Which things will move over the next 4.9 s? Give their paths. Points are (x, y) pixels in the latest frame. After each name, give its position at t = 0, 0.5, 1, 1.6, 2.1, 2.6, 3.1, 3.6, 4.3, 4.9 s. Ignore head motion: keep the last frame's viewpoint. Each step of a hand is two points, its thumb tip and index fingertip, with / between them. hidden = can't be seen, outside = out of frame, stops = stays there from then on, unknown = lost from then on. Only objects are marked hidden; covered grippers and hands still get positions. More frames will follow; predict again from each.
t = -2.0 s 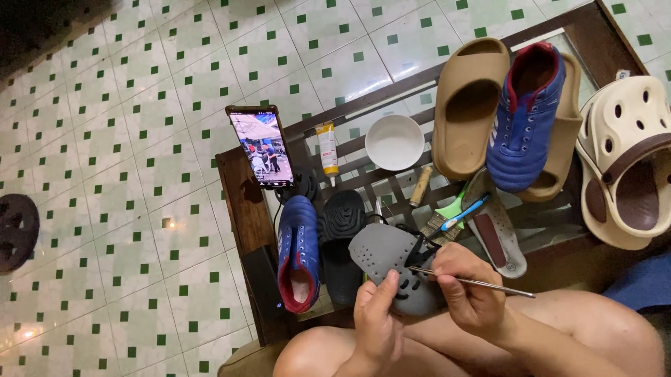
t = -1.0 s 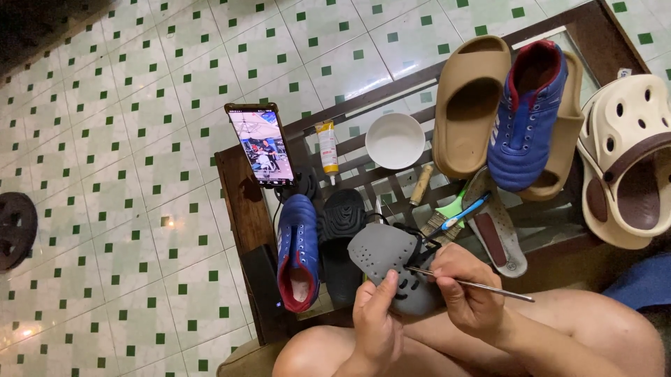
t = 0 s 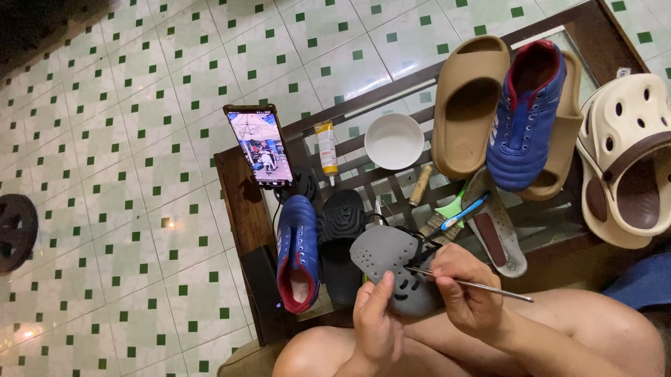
left hand: (382, 278)/(396, 278) (382, 277)/(399, 274) (382, 278)/(397, 276) (384, 278)/(399, 274) (382, 279)/(399, 275) (383, 280)/(395, 279) (393, 286)/(398, 285) stops

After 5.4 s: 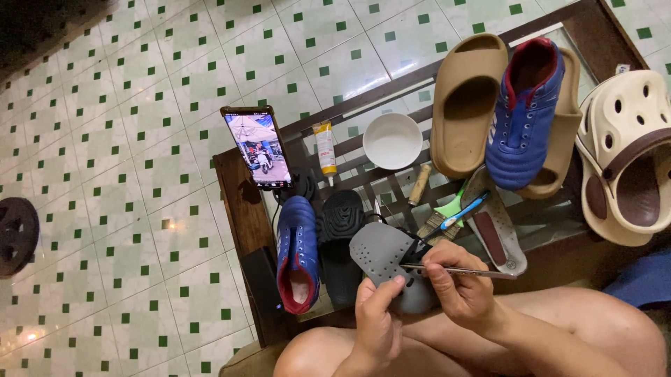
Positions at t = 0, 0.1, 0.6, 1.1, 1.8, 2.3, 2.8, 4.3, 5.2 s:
long metal tweezers: (458, 271) (458, 270) (457, 270) (454, 267) (452, 264) (452, 263) (471, 277) (468, 280) (471, 283)
right hand: (429, 269)/(427, 265) (428, 269)/(427, 265) (427, 268)/(427, 264) (425, 267)/(423, 263) (423, 264)/(422, 260) (423, 264)/(421, 259) (443, 275)/(438, 269) (436, 278)/(433, 271) (439, 281)/(437, 274)

